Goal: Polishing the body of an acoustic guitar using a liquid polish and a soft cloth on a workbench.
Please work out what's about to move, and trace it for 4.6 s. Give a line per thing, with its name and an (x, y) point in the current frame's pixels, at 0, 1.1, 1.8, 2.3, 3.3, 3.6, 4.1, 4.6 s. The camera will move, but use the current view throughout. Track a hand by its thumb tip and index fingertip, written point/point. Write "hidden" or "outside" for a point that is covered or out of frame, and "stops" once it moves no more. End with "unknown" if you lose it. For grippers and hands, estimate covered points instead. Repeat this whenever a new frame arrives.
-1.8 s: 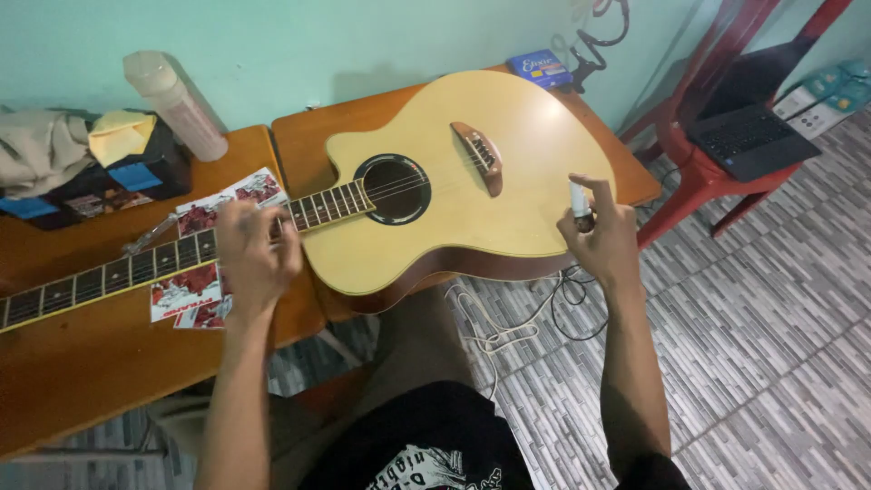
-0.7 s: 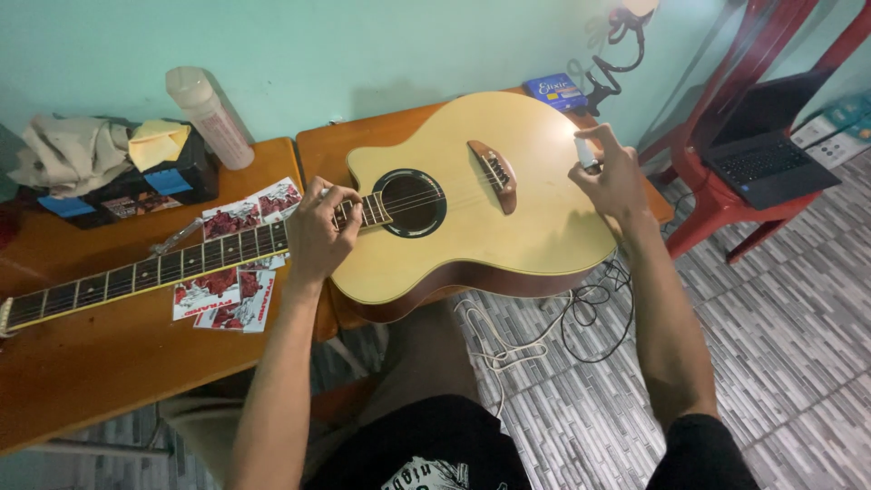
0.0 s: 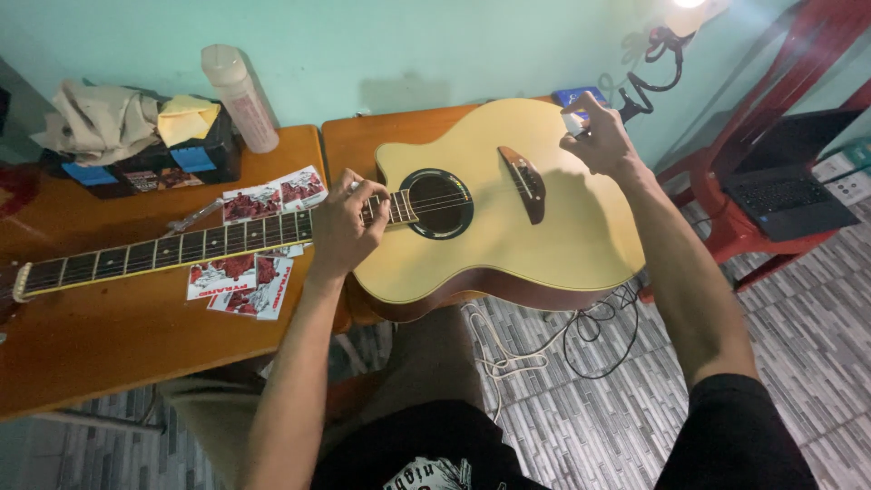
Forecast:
small spray polish bottle with white top: (576, 125) (495, 133) (421, 157) (381, 195) (336, 201) (342, 192) (331, 160) (301, 144)
left hand: (384, 204)/(385, 202) (369, 194)/(369, 189) (346, 185)/(363, 165) (313, 172)/(327, 146) (326, 174)/(327, 141) (331, 179)/(349, 148) (329, 193)/(331, 183) (263, 221)/(263, 234)
right hand: (570, 139)/(564, 110) (494, 150)/(482, 124) (421, 167)/(404, 144) (384, 217)/(366, 149) (333, 213)/(313, 157) (336, 204)/(306, 175) (339, 176)/(309, 141) (298, 152)/(299, 136)

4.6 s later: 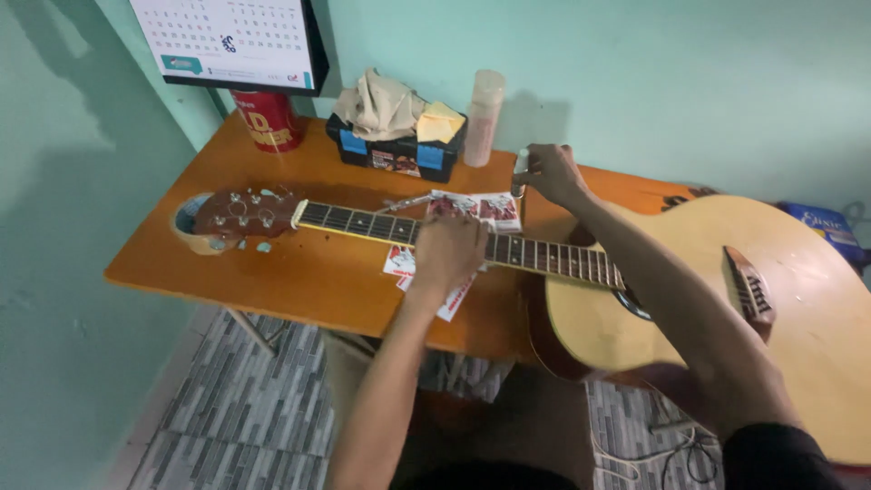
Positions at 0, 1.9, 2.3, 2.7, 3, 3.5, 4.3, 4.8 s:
small spray polish bottle with white top: (520, 173) (502, 168) stops
beige polishing cloth: (380, 106) (400, 79) (582, 267) (678, 423) (636, 371) (634, 364) (589, 348) (795, 440)
left hand: (482, 234)/(469, 243) (484, 220)/(476, 241) (480, 217)/(475, 228) (478, 228)/(464, 248) (475, 225)/(462, 248) (478, 225)/(466, 247) (537, 243)/(515, 254) (534, 242)/(506, 259)
right hand: (513, 179)/(519, 166) (477, 13)/(508, 16) (626, 140)/(635, 161) (645, 325)/(625, 316) (567, 331)/(596, 282) (552, 366)/(603, 314) (537, 337)/(548, 294) (725, 420)/(754, 382)

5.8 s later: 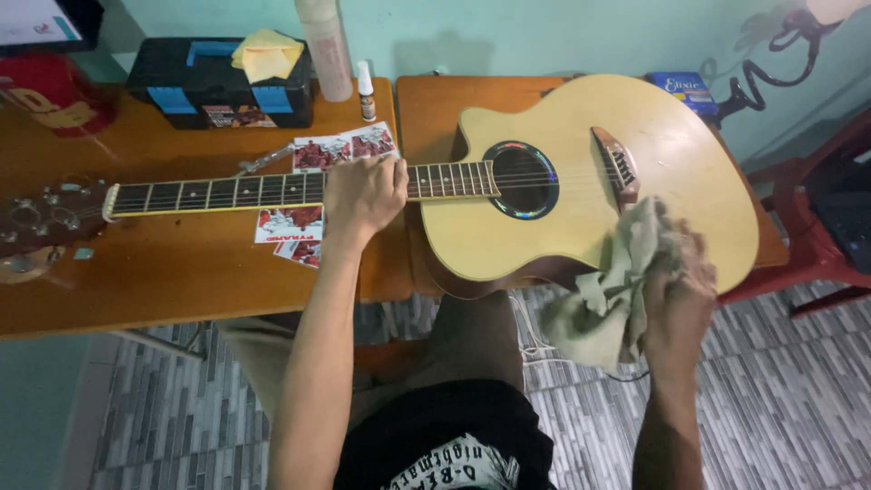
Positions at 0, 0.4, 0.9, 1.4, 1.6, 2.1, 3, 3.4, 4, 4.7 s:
beige polishing cloth: (619, 286) (630, 256) (504, 240) (624, 269) (495, 245) (603, 268) (476, 252) (622, 268) (475, 257) (665, 272)
right hand: (669, 258)/(666, 241) (581, 255)/(588, 208) (476, 254)/(459, 210) (590, 257)/(599, 226) (465, 261)/(449, 216) (577, 278)/(581, 240) (418, 272)/(406, 231) (598, 272)/(604, 246) (418, 266)/(406, 227) (640, 278)/(629, 251)

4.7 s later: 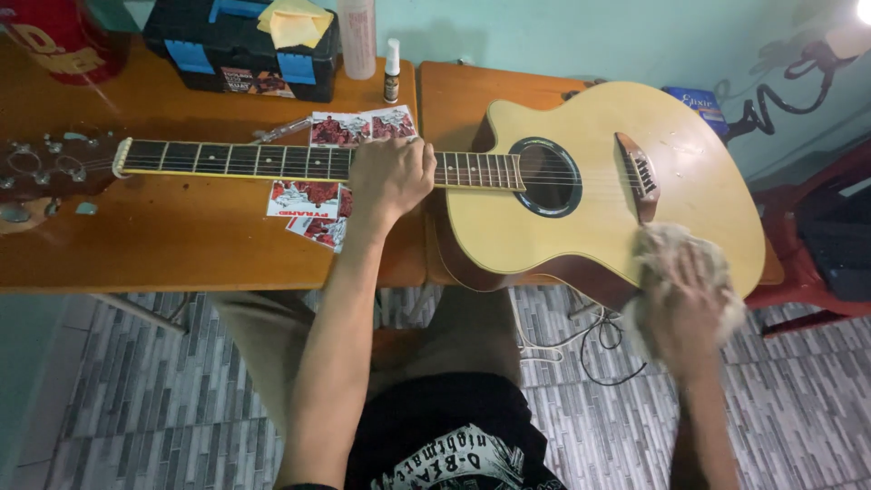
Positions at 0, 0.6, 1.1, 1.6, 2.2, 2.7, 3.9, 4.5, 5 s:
beige polishing cloth: (680, 279) (542, 250) (558, 253) (559, 240) (545, 244) (600, 264) (499, 252) (647, 301) (671, 273)
right hand: (655, 283)/(646, 255) (517, 269)/(504, 228) (539, 250)/(534, 214) (525, 255)/(521, 208) (514, 258)/(500, 211) (554, 257)/(561, 218) (466, 256)/(465, 212) (684, 291)/(680, 268) (630, 249)/(646, 214)

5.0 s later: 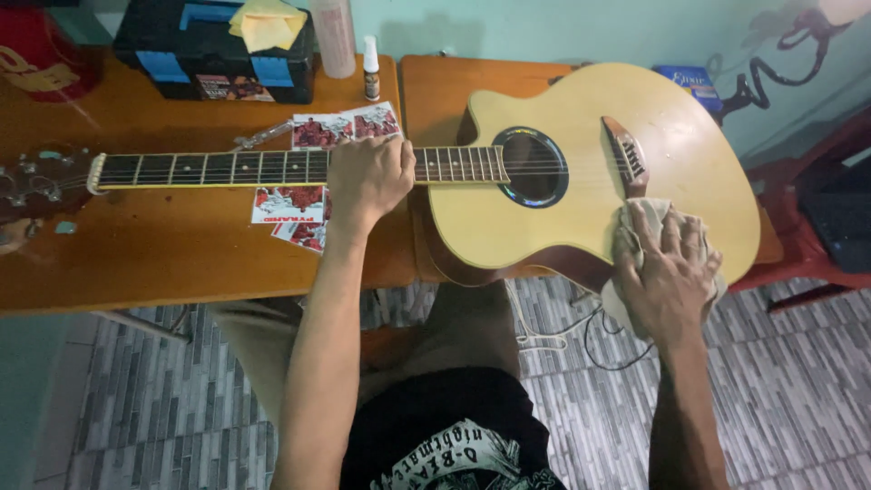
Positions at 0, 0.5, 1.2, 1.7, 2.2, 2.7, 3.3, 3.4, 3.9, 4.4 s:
beige polishing cloth: (661, 259) (487, 233) (595, 259) (586, 253) (611, 261) (524, 249) (699, 272) (671, 269) (541, 248) (666, 275)
right hand: (618, 236)/(634, 199) (437, 250)/(434, 206) (546, 249)/(548, 230) (549, 271)/(555, 237) (570, 237)/(584, 226) (493, 258)/(492, 236) (651, 250)/(664, 225) (605, 243)/(619, 220) (497, 266)/(498, 237) (603, 258)/(608, 237)

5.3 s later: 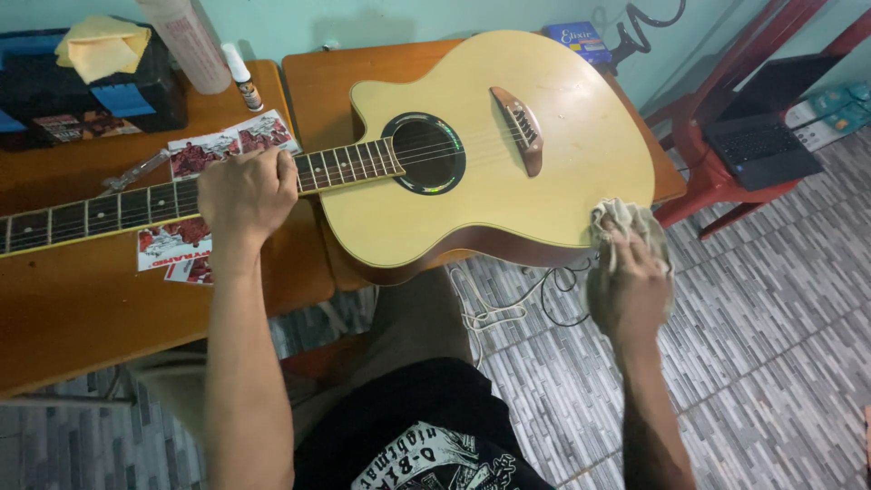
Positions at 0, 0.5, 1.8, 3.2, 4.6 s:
beige polishing cloth: (629, 252) (524, 240) (529, 223) (599, 194) (615, 108)
left hand: (284, 154)/(275, 189) (287, 155)/(278, 188) (279, 152)/(281, 178) (283, 160)/(274, 200) (271, 175)/(266, 196)
right hand: (594, 259)/(602, 228) (499, 250)/(491, 223) (484, 230)/(483, 201) (545, 188)/(548, 146) (577, 97)/(581, 70)

